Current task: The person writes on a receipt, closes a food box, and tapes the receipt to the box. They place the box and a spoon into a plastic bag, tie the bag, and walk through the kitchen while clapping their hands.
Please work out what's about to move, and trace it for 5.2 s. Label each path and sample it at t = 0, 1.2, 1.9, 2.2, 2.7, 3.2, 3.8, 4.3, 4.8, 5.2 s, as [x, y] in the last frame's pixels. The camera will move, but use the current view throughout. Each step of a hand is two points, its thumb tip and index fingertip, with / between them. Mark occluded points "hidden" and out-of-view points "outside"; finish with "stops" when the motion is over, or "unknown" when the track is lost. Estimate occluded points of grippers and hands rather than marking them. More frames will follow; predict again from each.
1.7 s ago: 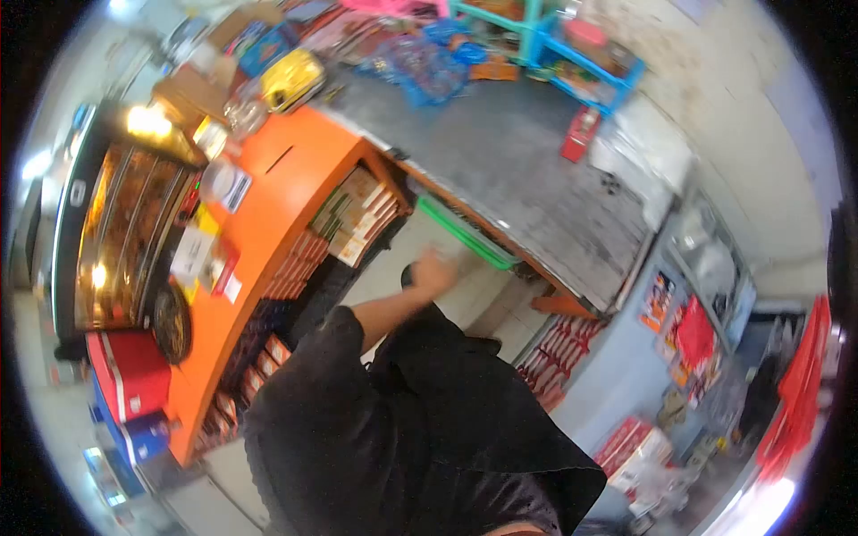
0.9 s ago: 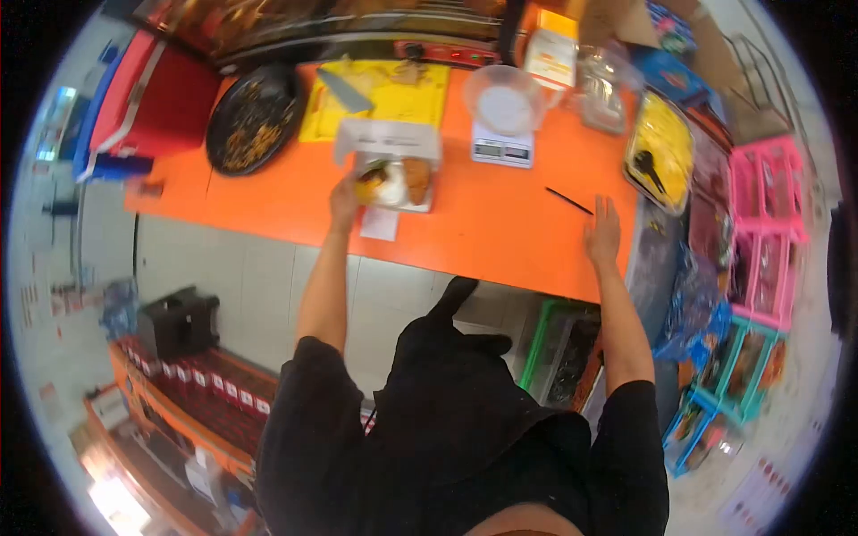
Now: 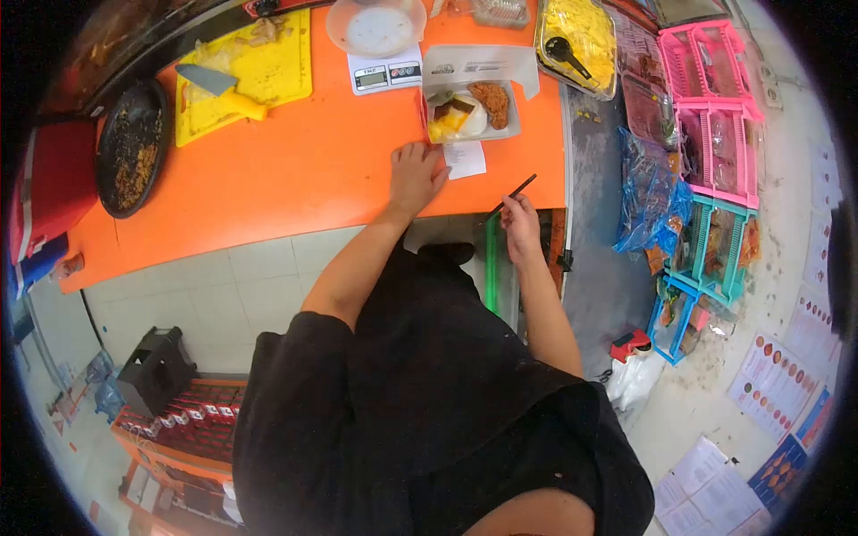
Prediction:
black pen: [511, 196] [465, 173] [464, 176] [468, 175] [471, 177] [467, 183] [473, 185] [474, 190] [474, 190] [499, 185]
left hand: [445, 167]/[439, 149] [454, 162]/[440, 131] stops
right hand: [506, 194]/[505, 195] [464, 167]/[464, 154] [461, 168]/[461, 156] [465, 167]/[465, 155] [468, 169]/[468, 158] [465, 171]/[466, 161] [468, 174]/[468, 164] [468, 181]/[467, 169] [471, 181]/[471, 171] [494, 175]/[498, 165]

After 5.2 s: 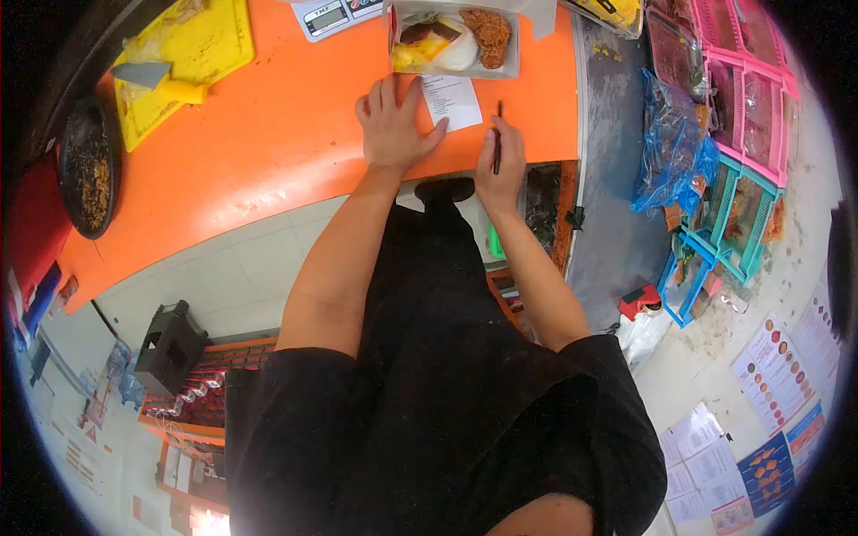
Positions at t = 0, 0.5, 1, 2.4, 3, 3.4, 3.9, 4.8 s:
white and red food box: [456, 36] [456, 36] [455, 43] [454, 46] [449, 42] [448, 42] [473, 39] [436, 132]
paper receipt: [452, 102] [452, 106] [452, 106] [452, 106] [452, 106] [452, 106] [452, 107] [571, 127]
black pen: [497, 137] [441, 82] stops
left hand: [444, 118]/[419, 78] [424, 111]/[391, 74] [414, 15]/[403, 14] [451, 65]/[443, 8] [432, 64]/[448, 15] [436, 76]/[443, 25] [466, 67]/[461, 35] [439, 181]/[412, 167]
right hand: [489, 131]/[493, 117] [518, 66]/[548, 51] [549, 46]/[528, 30] [496, 68]/[508, 8] [491, 75]/[495, 16] [493, 79]/[481, 42] [482, 107]/[501, 88] [588, 156]/[597, 149]

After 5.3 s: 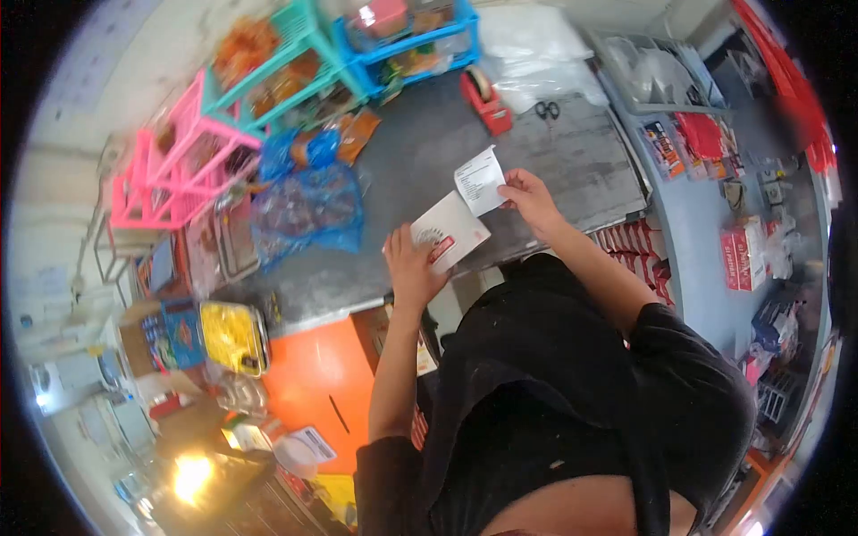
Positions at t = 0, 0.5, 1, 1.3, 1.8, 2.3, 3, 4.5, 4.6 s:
white and red food box: [448, 232] [504, 168] [504, 168] [504, 168] [504, 168] [504, 168] [504, 168] [482, 180] [484, 175]
paper receipt: [480, 181] [476, 129] [479, 108] [480, 97] [499, 125] [498, 158] [514, 147] [489, 173] [491, 167]
left hand: [447, 264]/[429, 248] [474, 134]/[467, 129] [497, 128]/[479, 108] [490, 121]/[481, 103] [494, 136]/[496, 128] [490, 167]/[493, 162] [504, 161]/[508, 154] [455, 187]/[445, 168] [454, 179]/[444, 157]
right hand: [498, 186]/[497, 180] [499, 141]/[500, 138] [506, 121]/[504, 126] [517, 119]/[512, 123] [496, 103]/[488, 103] [520, 115]/[515, 116] [515, 123]/[512, 116] [513, 157]/[518, 150] [520, 134]/[525, 128]

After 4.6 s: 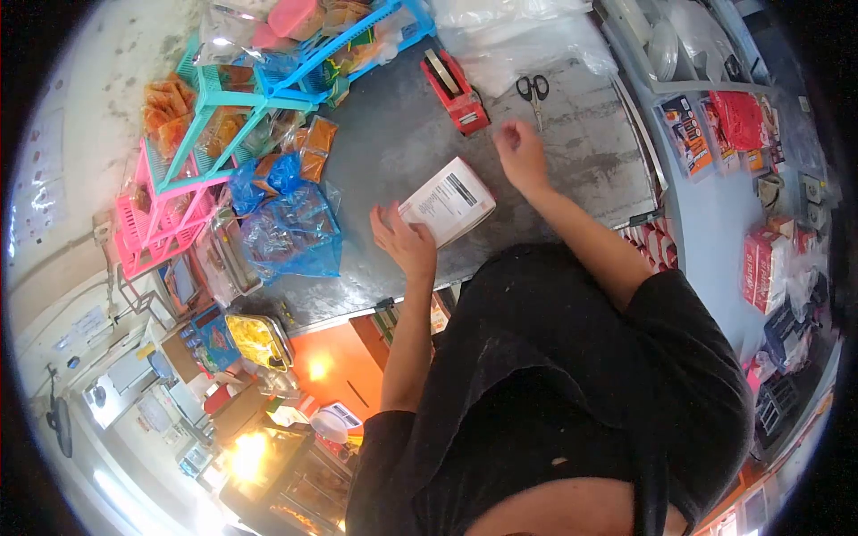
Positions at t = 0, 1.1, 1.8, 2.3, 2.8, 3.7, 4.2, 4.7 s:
white and red food box: [445, 204] [437, 211] [439, 208] [429, 205] [433, 205] [449, 191] [469, 189] [476, 183]
paper receipt: [449, 200] [445, 203] [454, 192] [449, 190] [448, 187] [425, 199] [451, 201] [463, 187]
black plastic spoon: hidden hidden hidden hidden hidden [726, 56] [767, 72] [469, 191]
left hand: [411, 213]/[394, 194] [427, 242]/[395, 231] [454, 234]/[406, 207] [435, 227]/[401, 202] [440, 231]/[410, 200] [419, 182]/[380, 198] [431, 176]/[394, 187] [476, 193]/[442, 177]
right hand: [491, 136]/[499, 125] [482, 202]/[481, 204] [453, 222]/[461, 233] [453, 226]/[459, 227] [482, 210]/[496, 204] [737, 57]/[737, 48] [765, 69]/[757, 64] [488, 173]/[497, 171]

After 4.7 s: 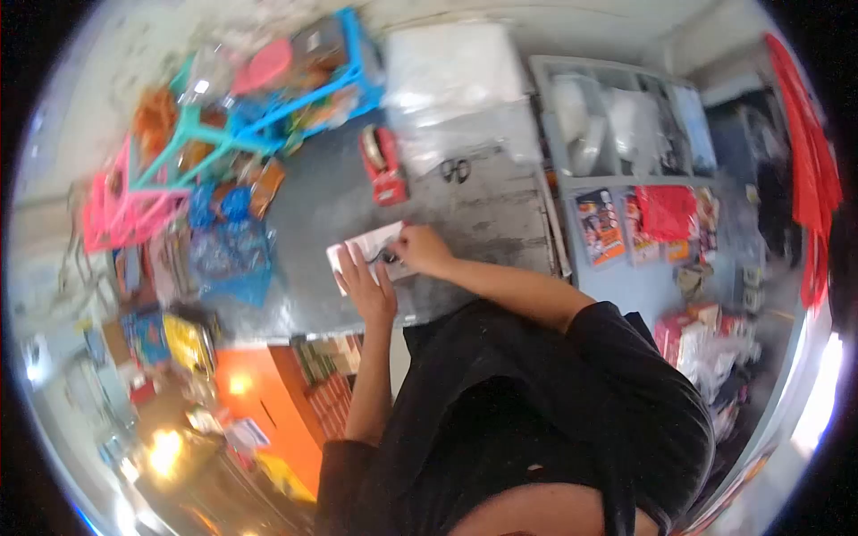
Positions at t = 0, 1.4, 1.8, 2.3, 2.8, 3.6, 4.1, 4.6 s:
clear plastic bag: hidden hidden hidden hidden [453, 47] [541, 192] [595, 313] [430, 377]
left hand: [375, 262]/[349, 244] [412, 356]/[398, 356] [410, 354]/[400, 355] [418, 355]/[406, 359] [364, 346]/[354, 343] [461, 188]/[488, 163] [455, 269]/[473, 253] [431, 362]/[436, 355]
right hand: [391, 245]/[402, 244] [449, 87]/[466, 84] [456, 92]/[470, 88] [450, 65]/[462, 66] [432, 2]/outside [678, 106]/[647, 123] [696, 332]/[674, 329] [411, 413]/[437, 404]

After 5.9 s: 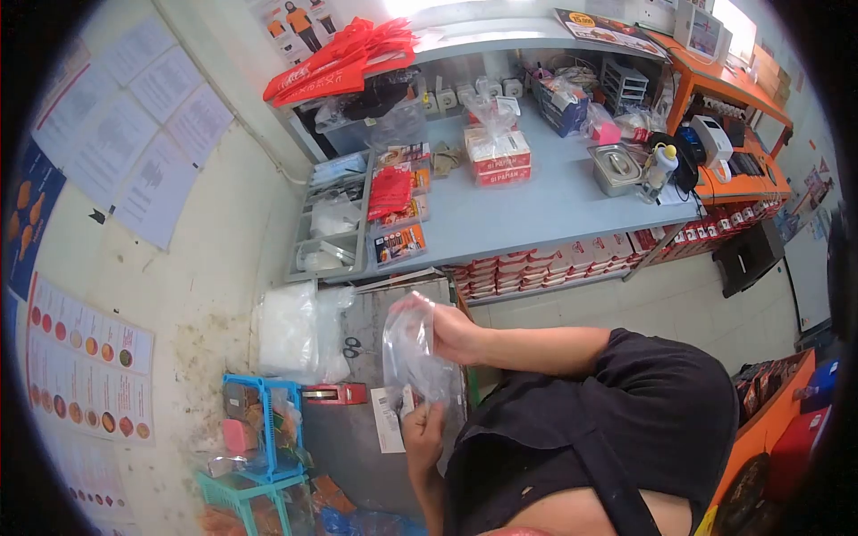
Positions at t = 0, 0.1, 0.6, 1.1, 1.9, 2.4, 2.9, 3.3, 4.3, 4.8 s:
clear plastic bag: [420, 362] [409, 353] [380, 406] [422, 347] [436, 312] [458, 294] [521, 303] [504, 353] [459, 373] [443, 416]
left hand: [436, 400]/[434, 424] [407, 400]/[413, 421] [354, 416]/[360, 427] [461, 412]/[450, 434] [367, 400]/[363, 401] [409, 359]/[390, 351] [477, 382]/[477, 373] [466, 365]/[476, 358] [411, 418]/[417, 406] [361, 448]/[372, 437]
right hand: [411, 299]/[396, 314] [416, 301]/[406, 305] [437, 373]/[429, 366] [406, 300]/[389, 312] [435, 281]/[409, 272] [429, 268]/[431, 248] [541, 324]/[537, 313] [529, 342]/[527, 328] [507, 328]/[501, 319] [497, 363]/[453, 363]

